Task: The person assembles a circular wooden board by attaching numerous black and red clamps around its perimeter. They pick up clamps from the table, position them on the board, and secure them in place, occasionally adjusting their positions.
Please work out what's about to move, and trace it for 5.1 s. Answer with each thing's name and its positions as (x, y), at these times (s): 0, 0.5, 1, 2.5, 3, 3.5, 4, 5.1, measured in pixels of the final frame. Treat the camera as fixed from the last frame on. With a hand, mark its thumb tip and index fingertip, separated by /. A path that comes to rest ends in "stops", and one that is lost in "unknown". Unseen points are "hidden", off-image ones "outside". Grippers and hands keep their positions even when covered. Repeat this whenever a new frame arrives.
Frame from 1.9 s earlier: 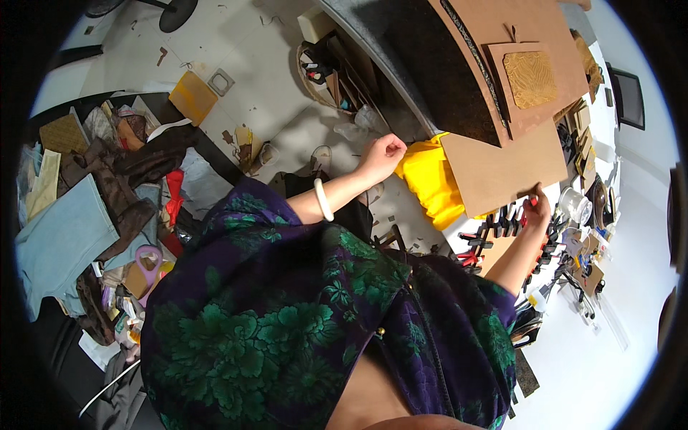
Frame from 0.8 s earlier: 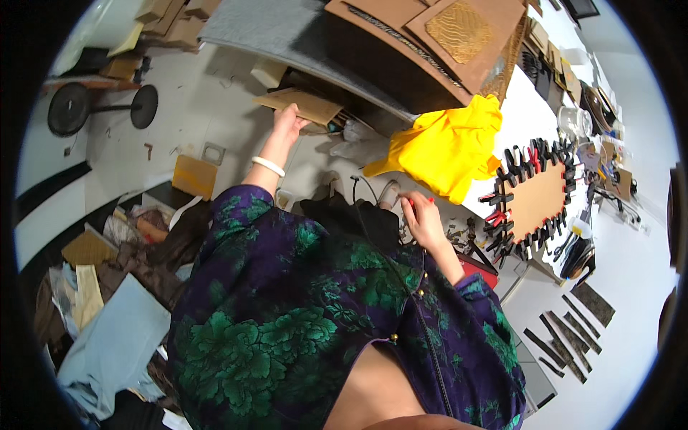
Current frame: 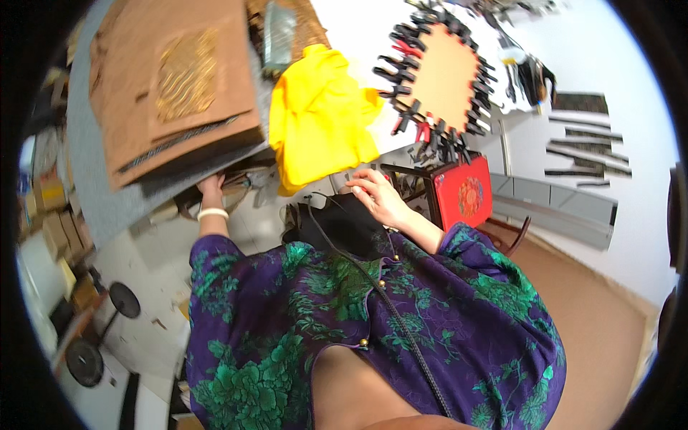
brown cardboard sheet: (239, 172) (245, 190) stops
red spring clamp: (384, 191) (432, 176) (477, 161) (464, 130) (462, 133) (466, 134) (465, 134) (479, 125)
black spring clamp: hidden (475, 129) (475, 129) (459, 129) (458, 133) (464, 133) (469, 136) (469, 136)
left hand: (210, 165)/(209, 164) (362, 177)/(365, 173) (459, 171)/(454, 157) (449, 122)/(447, 119) (448, 122)/(445, 121) (451, 124)/(449, 123) (451, 126)/(448, 124) (461, 105)/(464, 118)
right hand: (356, 193)/(352, 185) (384, 174)/(369, 157) (468, 181)/(450, 161) (467, 129)/(454, 128) (457, 140)/(449, 138) (456, 142)/(450, 140) (462, 134)/(451, 136) (470, 130)/(472, 126)

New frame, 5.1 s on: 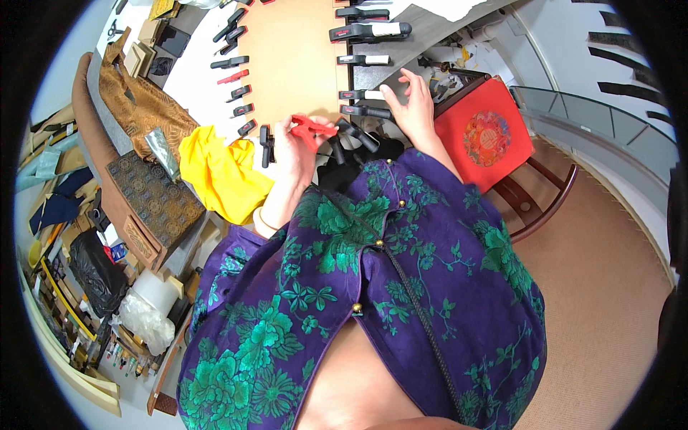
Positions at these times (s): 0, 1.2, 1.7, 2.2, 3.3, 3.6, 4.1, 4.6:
red spring clamp: (312, 129) (356, 77) (362, 77) (362, 77) (369, 80) (371, 84) stops
left hand: (287, 113)/(311, 117) (298, 115)/(311, 114) (295, 119)/(309, 118) (295, 124)/(306, 124) (251, 34)/(252, 37) (253, 35)/(251, 31) (252, 32)/(251, 27) (248, 36)/(250, 26)
right hand: (377, 94)/(394, 77) (375, 76)/(375, 79) (381, 57)/(380, 63) (384, 54)/(383, 60) (357, 80)/(375, 80) (358, 86)/(377, 85) stops

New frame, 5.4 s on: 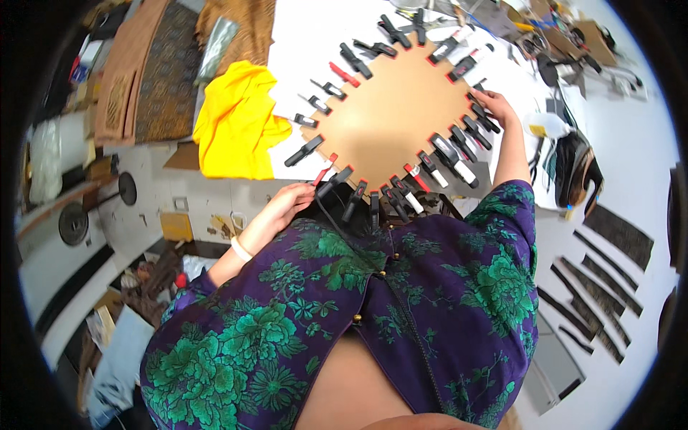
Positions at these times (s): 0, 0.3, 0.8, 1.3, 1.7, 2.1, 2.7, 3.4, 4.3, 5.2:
tan board edged with clamps: (393, 113) (393, 113) (388, 113) (401, 108) (395, 27) (73, 73) (59, 149) (89, 96) outside outside
red spring clamp: (417, 178) (417, 178) (418, 176) (423, 187) (417, 154) (116, 146) (92, 155) (99, 144) (134, 1) (132, 13)
black spring clamp: (393, 203) (396, 203) (395, 197) (397, 202) (396, 165) (179, 136) (102, 187) (85, 167) hidden (123, 4)
black clamp with white label: (406, 195) (408, 194) (407, 188) (407, 197) (399, 173) (136, 159) (101, 172) (95, 159) outside (127, 10)
left hand: (309, 186)/(313, 186) (319, 175)/(315, 173) (336, 154)/(338, 147) (334, 146)/(331, 140) (273, 99)/(272, 90) (45, 176)/(48, 166) (61, 195)/(64, 190) (72, 134)/(75, 132) outside (93, 84)/(98, 80)
right hand: (471, 90)/(476, 97) (467, 88)/(468, 94) (465, 87)/(462, 88) (494, 86)/(491, 85) (546, 9)/(541, 13) unknown

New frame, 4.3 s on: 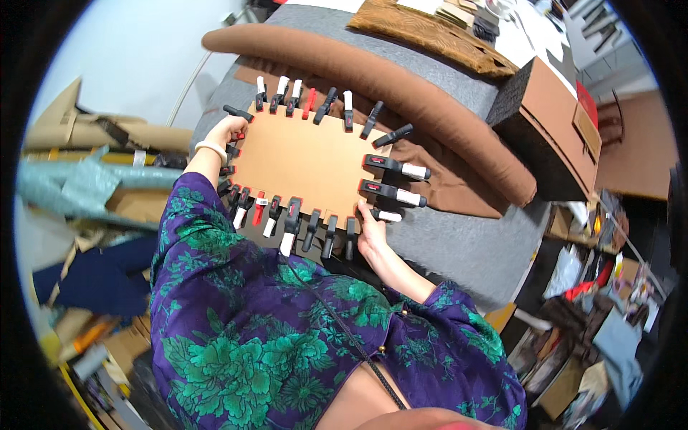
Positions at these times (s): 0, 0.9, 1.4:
tan board edged with clamps: (302, 164) (331, 179) (331, 179)
red spring clamp: (259, 209) (284, 224) (284, 224)
black clamp with white label: (242, 209) (268, 224) (268, 224)
left hand: (246, 134)/(244, 133) (336, 328)/(336, 320) (454, 312)/(457, 294)
right hand: (364, 209)/(371, 207) (436, 245)/(439, 240) (585, 161)/(591, 154)

